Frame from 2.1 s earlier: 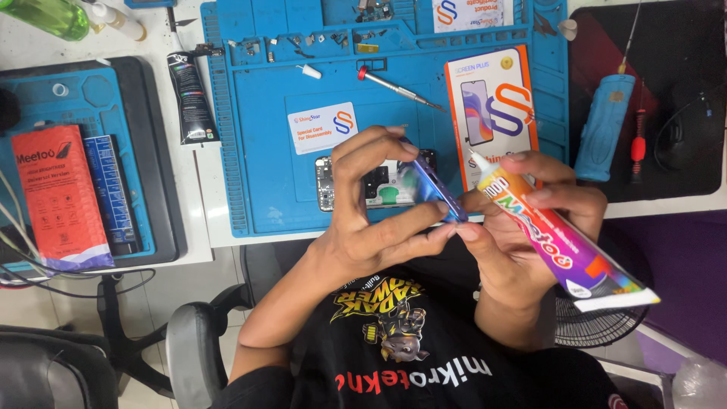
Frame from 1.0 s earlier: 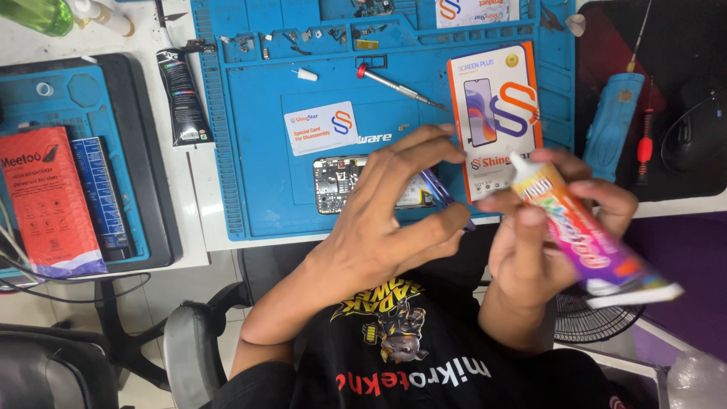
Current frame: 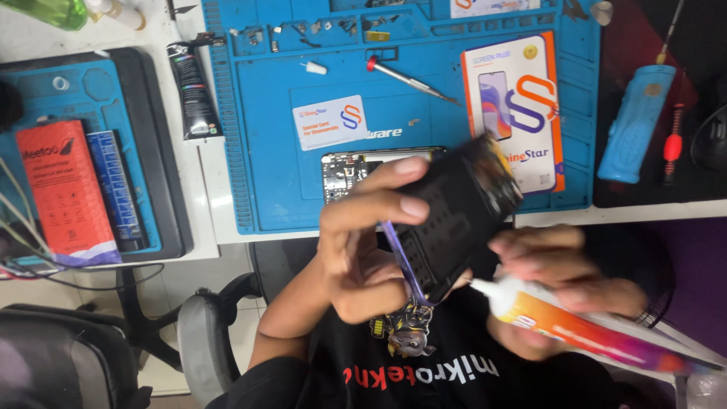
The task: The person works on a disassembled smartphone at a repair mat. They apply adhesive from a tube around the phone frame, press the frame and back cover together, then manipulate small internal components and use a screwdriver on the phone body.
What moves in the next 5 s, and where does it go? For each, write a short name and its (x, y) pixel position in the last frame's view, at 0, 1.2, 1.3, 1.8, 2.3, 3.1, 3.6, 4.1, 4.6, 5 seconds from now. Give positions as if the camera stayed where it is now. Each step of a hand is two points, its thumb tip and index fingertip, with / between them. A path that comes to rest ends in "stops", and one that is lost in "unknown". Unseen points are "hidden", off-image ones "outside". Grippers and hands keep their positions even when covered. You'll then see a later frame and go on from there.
colorful Meetoo adhesive tube: (588, 329) (566, 284) (571, 282) (564, 306) (560, 297) (612, 258) (587, 333) (567, 341) (566, 347) (554, 363)
blue-purple phone back cover with frame: (452, 218) (471, 300) (473, 300) (483, 300) (479, 307) (469, 287) (448, 206) (448, 213) (455, 216) (465, 221)
left hand: (470, 273)/(406, 295) (413, 283)/(420, 203) (414, 281)/(422, 204) (430, 274)/(430, 200) (426, 282)/(431, 205) (427, 261)/(422, 188) (468, 258)/(412, 203) (468, 271)/(414, 218) (470, 274)/(414, 229) (457, 301)/(400, 266)
right hand: (526, 319)/(580, 286) (544, 292)/(533, 247) (535, 285)/(519, 245) (522, 294)/(536, 248) (506, 296)/(524, 248) (566, 240)/(587, 214) (540, 308)/(605, 291) (520, 290)/(582, 284) (518, 304)/(566, 294) (505, 354)/(554, 334)

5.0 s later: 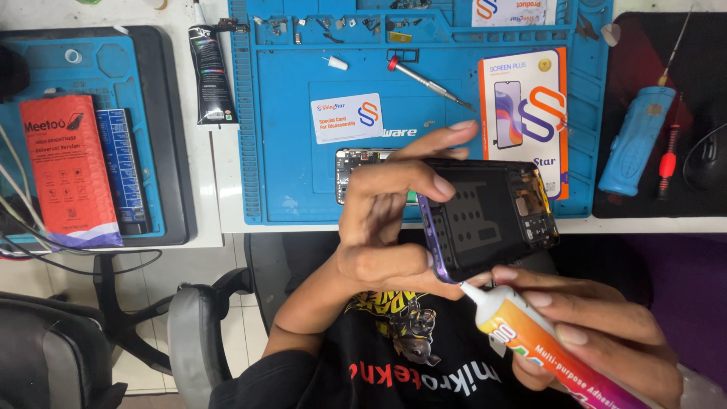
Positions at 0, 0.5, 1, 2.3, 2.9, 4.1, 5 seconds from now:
colorful Meetoo adhesive tube: (562, 361) (562, 366) (552, 364) (542, 354) (569, 351) (596, 347) (586, 355)
blue-purple phone back cover with frame: (488, 218) (493, 217) (492, 212) (483, 204) (488, 205) (494, 206) (499, 213)
left hand: (475, 296)/(424, 258) (464, 270)/(436, 222) (483, 290)/(430, 255) (471, 279)/(426, 241) (471, 274)/(425, 238) (480, 262)/(450, 219) (474, 258)/(437, 218)
right hand: (511, 353)/(565, 331) (507, 355)/(564, 332) (492, 347)/(557, 327) (547, 327)/(520, 286) (558, 323)/(541, 281) (551, 293)/(587, 281) (545, 300)/(592, 288)

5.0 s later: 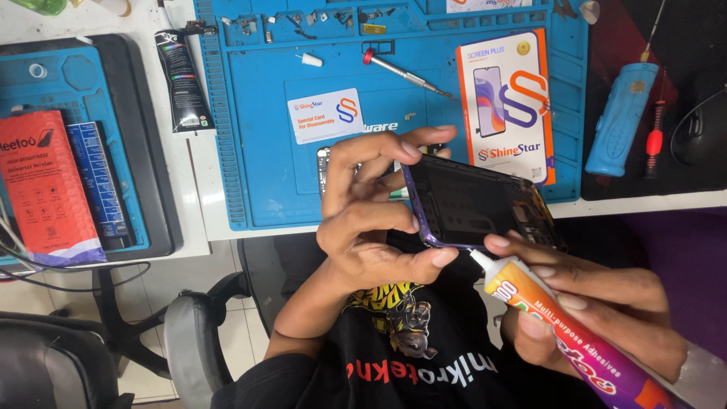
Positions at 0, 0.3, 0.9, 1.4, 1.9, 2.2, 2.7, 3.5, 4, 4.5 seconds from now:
colorful Meetoo adhesive tube: (574, 343) (572, 344) (576, 345) (600, 344) (563, 342) (556, 341) (556, 336) (555, 334) (573, 332) (616, 299)
blue-purple phone back cover with frame: (479, 206) (478, 207) (476, 207) (460, 208) (463, 207) (460, 206) (466, 206) (459, 203) (455, 202) (447, 192)
left hand: (457, 253)/(418, 214) (454, 253)/(413, 212) (458, 249)/(416, 212) (437, 249)/(395, 213) (444, 247)/(401, 213) (444, 244)/(397, 210) (454, 241)/(413, 214) (449, 233)/(408, 212) (447, 236)/(405, 208) (466, 228)/(425, 205)
right hand: (532, 290)/(577, 276) (530, 305)/(577, 290) (544, 296)/(558, 260) (544, 312)/(593, 300) (560, 307)/(555, 269) (518, 306)/(556, 280) (506, 292)/(563, 288) (507, 290)/(560, 280) (508, 284)/(578, 279) (578, 293)/(628, 252)

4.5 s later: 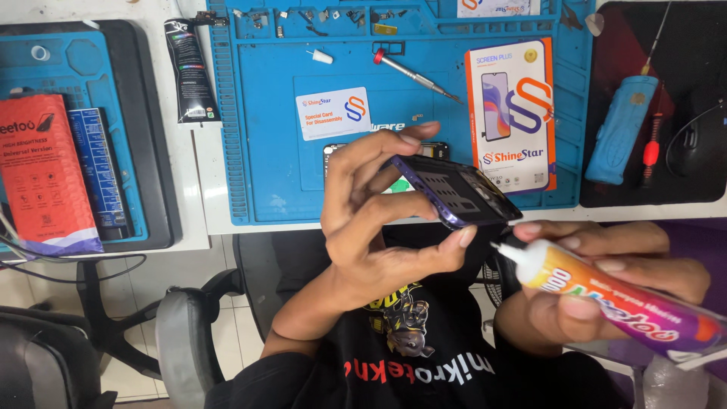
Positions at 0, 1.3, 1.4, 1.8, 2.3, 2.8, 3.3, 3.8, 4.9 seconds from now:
colorful Meetoo adhesive tube: (619, 302) (570, 313) (570, 313) (564, 312) (553, 315) (547, 312) (560, 322) (577, 324) (577, 322)
blue-purple phone back cover with frame: (458, 192) (442, 194) (445, 194) (452, 201) (446, 193) (450, 198) stops
left hand: (475, 228)/(435, 204) (497, 220)/(411, 188) (497, 225)/(414, 192) (500, 238)/(413, 209) (494, 250)/(407, 230) (499, 264)/(418, 244) (491, 260)/(409, 242) (495, 252)/(401, 224) (495, 245)/(401, 223)
right hand: (584, 294)/(631, 257) (512, 273)/(580, 254) (512, 274)/(578, 254) (507, 277)/(573, 257) (502, 280)/(561, 260) (493, 276)/(544, 254) (509, 287)/(580, 266) (531, 285)/(605, 279) (526, 285)/(602, 277)

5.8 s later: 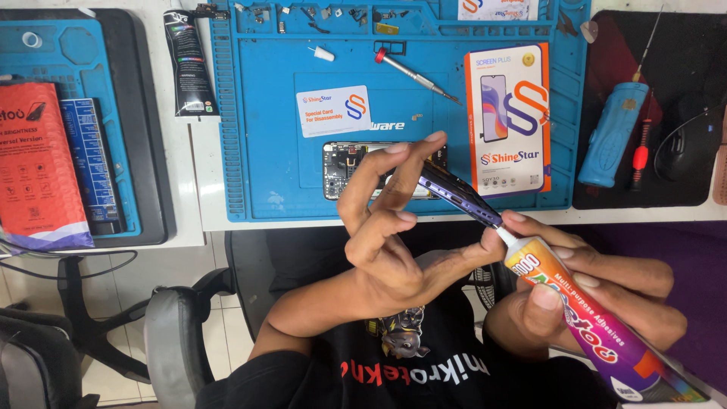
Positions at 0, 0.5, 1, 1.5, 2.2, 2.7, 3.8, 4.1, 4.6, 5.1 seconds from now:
colorful Meetoo adhesive tube: (585, 320) (684, 212) (552, 130) (501, 117) (524, 156) (529, 165) (533, 190) (512, 168) (380, 44) (299, 5)
blue-purple phone back cover with frame: (459, 191) (389, 202) (255, 202) (249, 180) (249, 180) (249, 180) (249, 180) (249, 180) (249, 180) (280, 171)
small white tube cap: (323, 53) (323, 53) (323, 53) (353, 99) (405, 177) (414, 185) (435, 183) (393, 147) (298, 107) (319, 59)
left hand: (506, 237)/(405, 204) (334, 172)/(321, 133) (229, 102)/(222, 102) (323, 68)/(339, 48) (400, 175)/(394, 163) (406, 185)/(405, 172) (434, 181)/(436, 166) (399, 143)/(399, 130) (318, 119)/(286, 86) (260, 170)/(319, 101)
right hand: (551, 275)/(610, 276) (705, 229)/(667, 205) (551, 125)/(525, 108) (478, 118)/(465, 98) (509, 192)/(493, 140) (505, 203)/(497, 145) (481, 213)/(504, 150) (442, 177)/(476, 126) (337, 91)/(349, 47) (281, 22)/outside

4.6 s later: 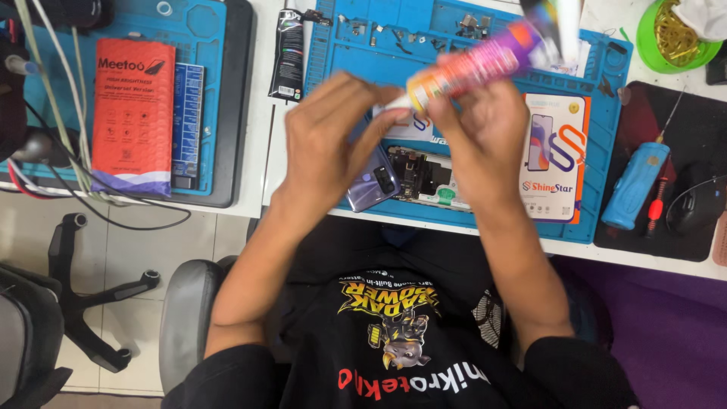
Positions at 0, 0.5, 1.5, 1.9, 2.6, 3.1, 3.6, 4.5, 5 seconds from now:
colorful Meetoo adhesive tube: (479, 66) (389, 27) (403, 22) stops
blue-purple phone back cover with frame: (369, 176) (355, 157) (473, 140) (491, 213) (488, 260) (485, 251) (441, 211) (475, 226) (474, 231)
small white tube cap: (396, 105) (396, 74) (391, 71) stops
left hand: (405, 118)/(391, 86) (315, 163)/(387, 109) (456, 206)/(431, 65) (459, 216)/(455, 186) (509, 272)/(512, 241) (501, 257)/(499, 230) (421, 180)/(428, 171) (500, 237)/(501, 203) (499, 237)/(506, 216)
right hand: (430, 98)/(443, 66) (370, 38)/outside (488, 157)/(485, 138) (534, 235)/(560, 172) (522, 266)/(556, 243) (509, 252)/(546, 234) (480, 234)/(507, 210) (496, 242)/(532, 217) (501, 241)/(532, 223)

